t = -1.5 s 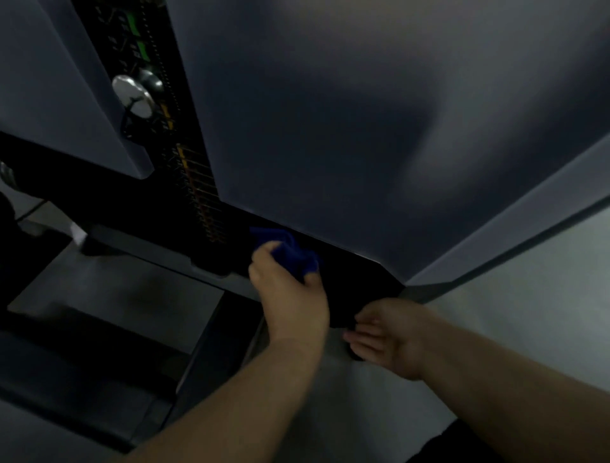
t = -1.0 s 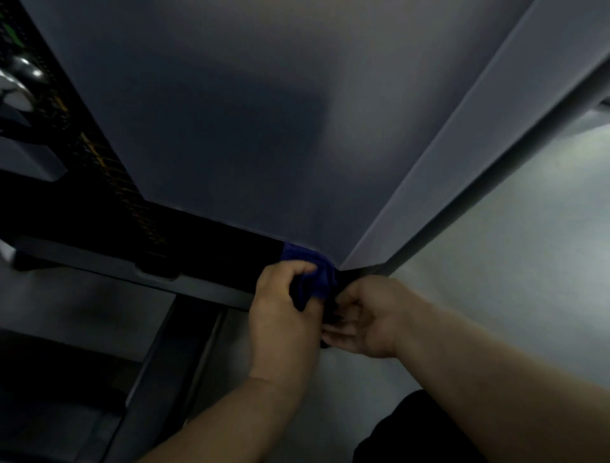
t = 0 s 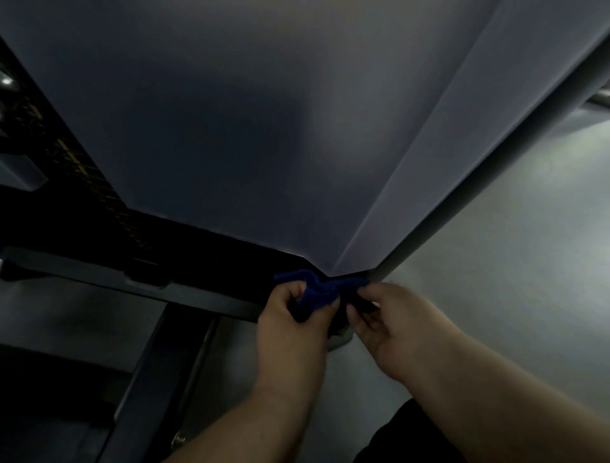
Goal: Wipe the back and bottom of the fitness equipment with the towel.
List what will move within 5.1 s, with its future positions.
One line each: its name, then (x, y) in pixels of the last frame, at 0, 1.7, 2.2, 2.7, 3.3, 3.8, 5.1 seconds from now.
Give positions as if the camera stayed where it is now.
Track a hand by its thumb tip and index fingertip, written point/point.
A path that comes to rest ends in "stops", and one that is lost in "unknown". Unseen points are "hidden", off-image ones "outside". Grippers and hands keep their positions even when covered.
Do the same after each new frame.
blue towel: (324, 291) (275, 318) (272, 320) (242, 316) (146, 282) (191, 293) (379, 260)
left hand: (332, 300)/(318, 290) (279, 317)/(276, 304) unknown
right hand: (349, 295)/(347, 288) (291, 342)/(280, 330) (304, 330)/(305, 326) (278, 333)/(273, 334) (249, 320)/(242, 314) (260, 343)/(252, 337) (382, 262)/(374, 252)

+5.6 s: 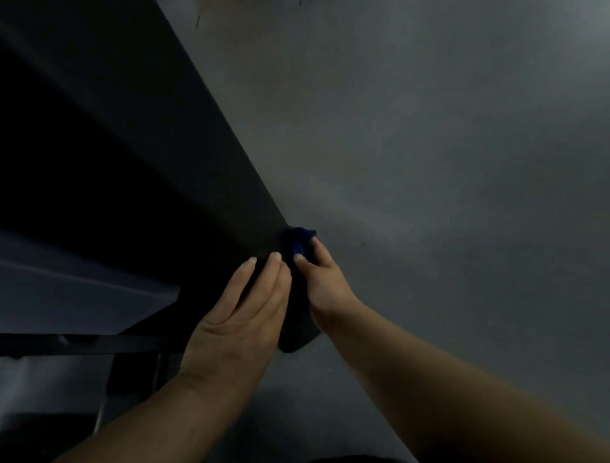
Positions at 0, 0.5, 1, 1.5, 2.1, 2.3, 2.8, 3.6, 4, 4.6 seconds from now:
blue towel: (298, 246) (296, 234) (301, 242) (298, 239) (290, 215) (291, 221) (294, 248) (313, 249) (313, 289) (300, 284)
left hand: (262, 313)/(271, 270) (268, 305)/(271, 269) (269, 302)/(272, 270) (275, 296)/(278, 277) (279, 294)/(275, 287) (274, 292)/(272, 286) (257, 321)/(265, 302) (251, 328)/(265, 296) (252, 326)/(262, 298) (220, 336)/(246, 309)
right hand: (294, 255)/(303, 230) (294, 245)/(297, 224) (300, 253)/(303, 236) (295, 247)/(294, 230) (291, 233)/(286, 213) (288, 234)/(292, 208) (289, 262)/(301, 235) (316, 262)/(321, 238) (317, 295)/(317, 281) (286, 292)/(301, 269)

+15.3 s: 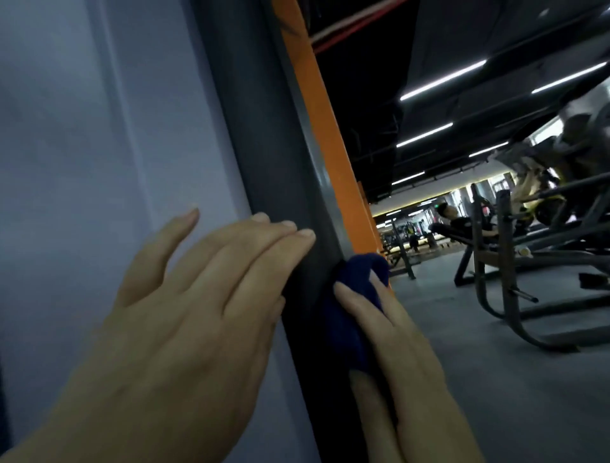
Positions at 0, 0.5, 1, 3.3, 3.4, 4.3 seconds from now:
blue towel: hidden hidden (269, 138) hidden hidden outside

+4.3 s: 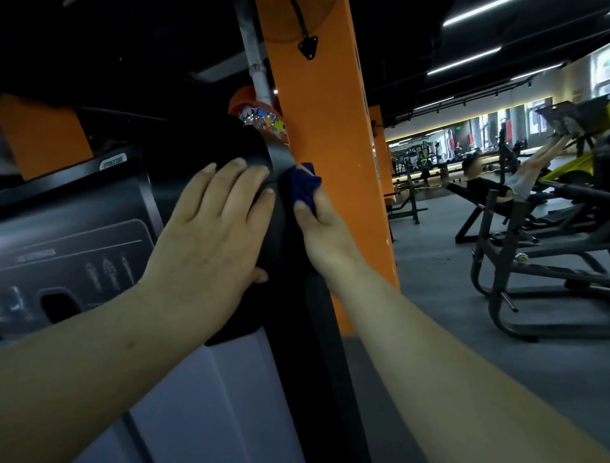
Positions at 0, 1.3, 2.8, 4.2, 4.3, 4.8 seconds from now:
blue towel: (302, 189) (345, 350) (319, 347) (177, 141) (169, 154) (149, 134)
left hand: (252, 285)/(249, 190) (320, 382)/(325, 354) (247, 333)/(258, 289) (144, 198)/(142, 150) (141, 192)/(140, 150) (113, 189)/(120, 164)
right hand: (296, 201)/(293, 172) (340, 382)/(341, 345) (313, 377)/(319, 328) (187, 176)/(151, 123) (178, 193)/(139, 138) (156, 158)/(127, 126)

